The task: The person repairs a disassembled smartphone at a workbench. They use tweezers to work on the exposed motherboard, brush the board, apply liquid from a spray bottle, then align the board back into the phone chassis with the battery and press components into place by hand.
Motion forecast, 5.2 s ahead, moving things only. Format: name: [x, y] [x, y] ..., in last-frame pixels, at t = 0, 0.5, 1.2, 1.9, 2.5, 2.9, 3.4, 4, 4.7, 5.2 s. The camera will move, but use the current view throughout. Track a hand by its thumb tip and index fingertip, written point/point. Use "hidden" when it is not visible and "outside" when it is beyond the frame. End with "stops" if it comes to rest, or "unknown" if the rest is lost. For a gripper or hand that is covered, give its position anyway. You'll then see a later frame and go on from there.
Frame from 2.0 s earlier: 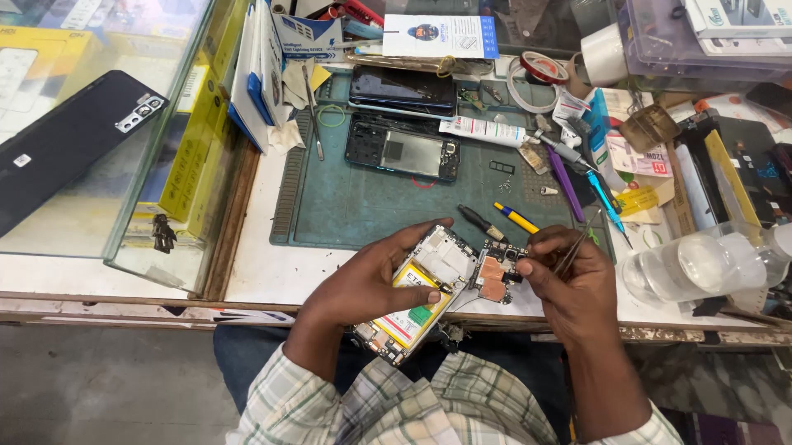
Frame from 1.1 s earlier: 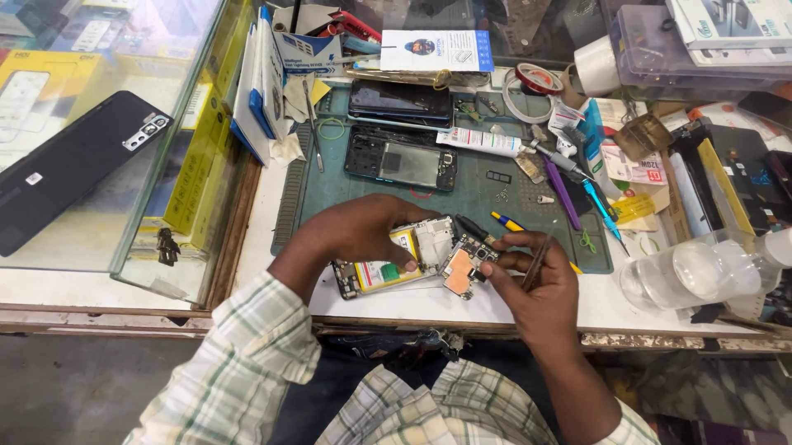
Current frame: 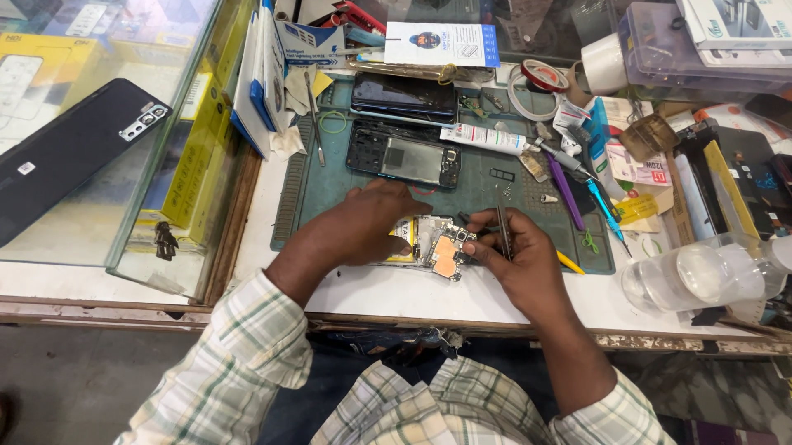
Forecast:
motherboard with copper foil: [449, 250] [442, 244] [408, 232] [358, 227] [345, 231] [354, 240] [356, 241] [348, 238] [351, 238] [385, 230]
metal tweezers: [505, 230] [492, 207] [507, 210] [450, 306] [423, 307] [427, 310] [434, 312] [428, 312] [426, 311] [495, 290]
left hand: [400, 253]/[426, 212] [441, 283]/[449, 195] [418, 276]/[421, 194] [354, 248]/[354, 188] [332, 247]/[344, 190] [352, 265]/[355, 204] [359, 269]/[357, 199] [346, 264]/[350, 196] [324, 247]/[357, 199] [401, 257]/[392, 197]
right hand: [470, 247]/[473, 221] [459, 238]/[463, 211] [499, 203]/[473, 216] [403, 295]/[416, 276] [382, 302]/[392, 280] [385, 302]/[396, 285] [390, 303]/[402, 289] [385, 305]/[396, 289] [384, 305]/[393, 289] [466, 274]/[454, 253]

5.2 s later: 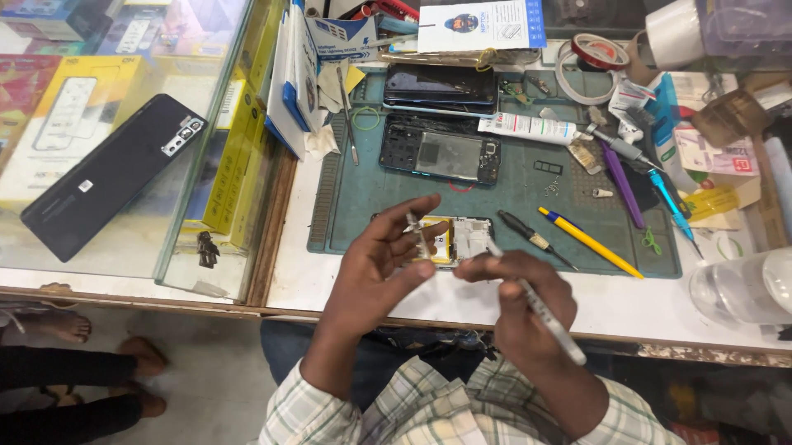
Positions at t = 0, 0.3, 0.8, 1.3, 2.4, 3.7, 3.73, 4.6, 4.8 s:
motherboard with copper foil: [417, 236] [471, 247] [485, 243] [479, 245] [485, 240] [478, 238] [479, 238] [473, 245] [464, 245]
metal tweezers: [536, 303] [545, 268] [560, 260] [555, 257] [554, 263] [545, 264] [546, 264] [543, 266] [545, 274]
left hand: [434, 266]/[425, 200] [490, 281]/[475, 193] [460, 297]/[450, 200] [476, 282]/[472, 201] [461, 273]/[453, 268] [463, 285]/[454, 282] [463, 285]/[453, 282] [471, 280]/[464, 212] [464, 275]/[460, 208]
right hand: [504, 285]/[491, 260] [491, 265]/[502, 241] [502, 252]/[517, 235] [498, 252]/[512, 234] [495, 252]/[516, 232] [484, 260]/[511, 234] [485, 260]/[512, 234] [488, 260]/[507, 240] [513, 251]/[517, 234]

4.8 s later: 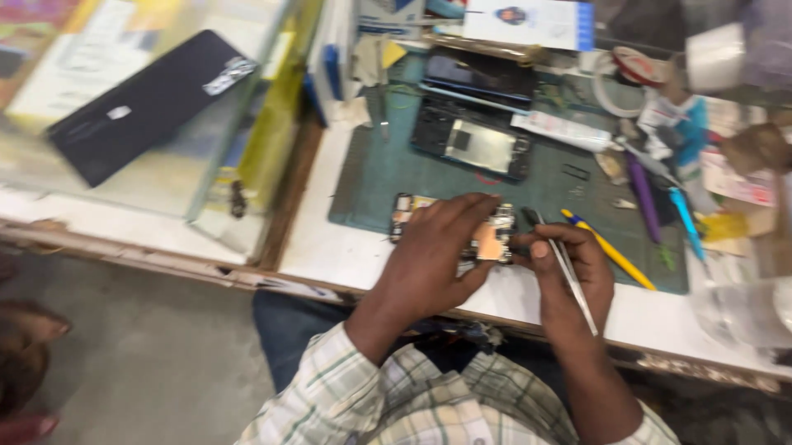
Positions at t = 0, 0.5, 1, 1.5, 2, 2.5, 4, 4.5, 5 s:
metal tweezers: [567, 273] [557, 317] [555, 316] [556, 317] [572, 275] [569, 264] hidden hidden hidden
left hand: [488, 264]/[496, 197] [492, 271]/[496, 202] [490, 270]/[495, 201] [490, 270]/[496, 203] [492, 275]/[500, 191] [277, 361]/[283, 365] outside outside [126, 329]/[125, 319]
right hand: [537, 247]/[542, 232] [526, 291]/[535, 263] [517, 290]/[524, 279] [514, 290]/[522, 279] [532, 253]/[533, 248] [516, 253]/[530, 241] unknown

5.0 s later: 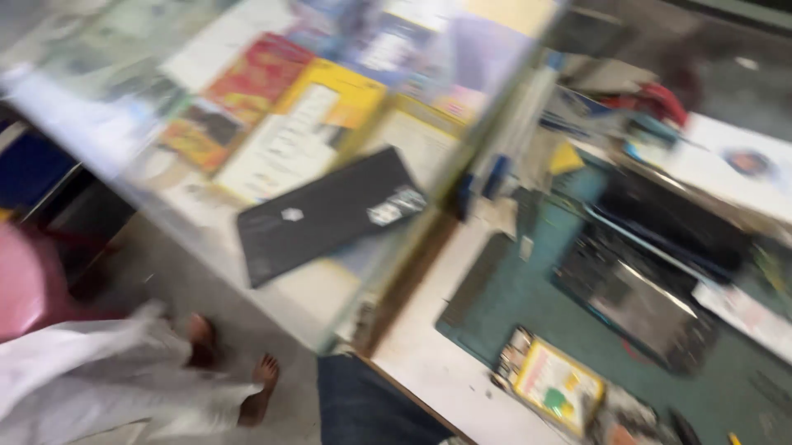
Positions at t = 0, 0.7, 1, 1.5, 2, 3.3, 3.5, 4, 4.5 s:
motherboard with copper foil: hidden [615, 423] outside outside outside outside outside outside outside
left hand: [239, 324]/[241, 312] outside/[637, 435] outside/[634, 419] outside/[635, 415] outside/[627, 407] outside/[622, 405] outside/[619, 404] outside/[633, 407] outside

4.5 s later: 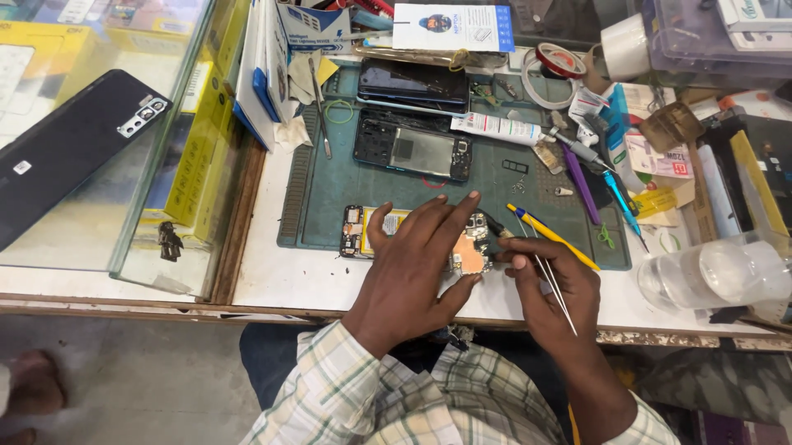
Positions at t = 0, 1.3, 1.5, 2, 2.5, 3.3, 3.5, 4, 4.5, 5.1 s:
phone chassis with yellow battery: [398, 234] [397, 227] [386, 211] [379, 208] stops
motherboard with copper foil: [470, 245] [328, 235] [326, 237] [316, 242] [351, 257] [411, 276] [422, 281] [435, 288] [442, 295] [463, 298]
metal tweezers: [548, 277] [470, 227] [449, 205] [518, 227] [590, 216] [581, 230] [586, 234] stops
left hand: [474, 282]/[468, 193] [348, 257]/[300, 189] [345, 257]/[298, 190] [317, 265]/[312, 195] [313, 266]/[382, 233] [369, 271]/[442, 257] [380, 273]/[453, 261] [394, 278]/[466, 272] [403, 284]/[473, 293] [482, 329]/[463, 266]
right hand: [518, 258]/[514, 243] [431, 265]/[444, 211] [418, 248]/[430, 197] [480, 212]/[482, 192] [577, 236]/[598, 241] [569, 240]/[575, 224] [517, 277]/[520, 257] [475, 317]/[486, 290] [465, 324]/[486, 274] [468, 322]/[485, 295]

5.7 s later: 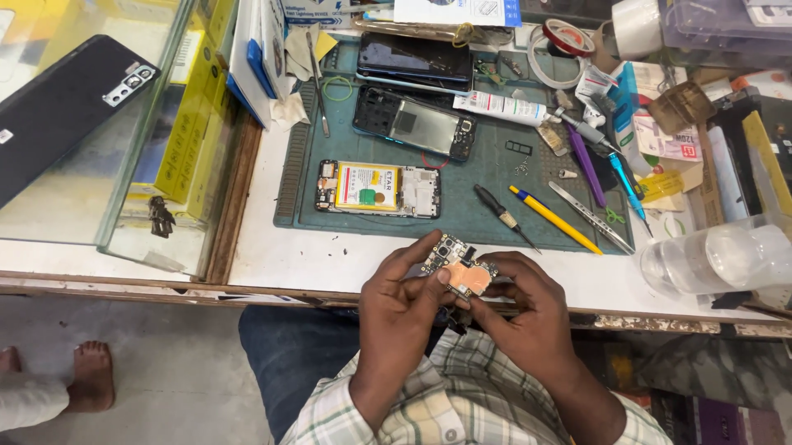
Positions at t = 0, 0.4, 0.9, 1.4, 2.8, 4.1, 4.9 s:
motherboard with copper foil: [459, 266] [451, 263] [452, 262] [452, 259] [448, 259] [446, 269] [415, 286]
left hand: [447, 274]/[440, 234] [437, 272]/[429, 232] [430, 276]/[431, 232] [435, 284]/[432, 229] [437, 278]/[422, 225] [446, 279]/[431, 233] [384, 282]/[442, 253]
right hand: [475, 301]/[484, 266] [468, 305]/[473, 252] [467, 302]/[476, 245] [467, 299]/[473, 246] [463, 298]/[468, 241] [464, 306]/[467, 248] [508, 280]/[520, 228]

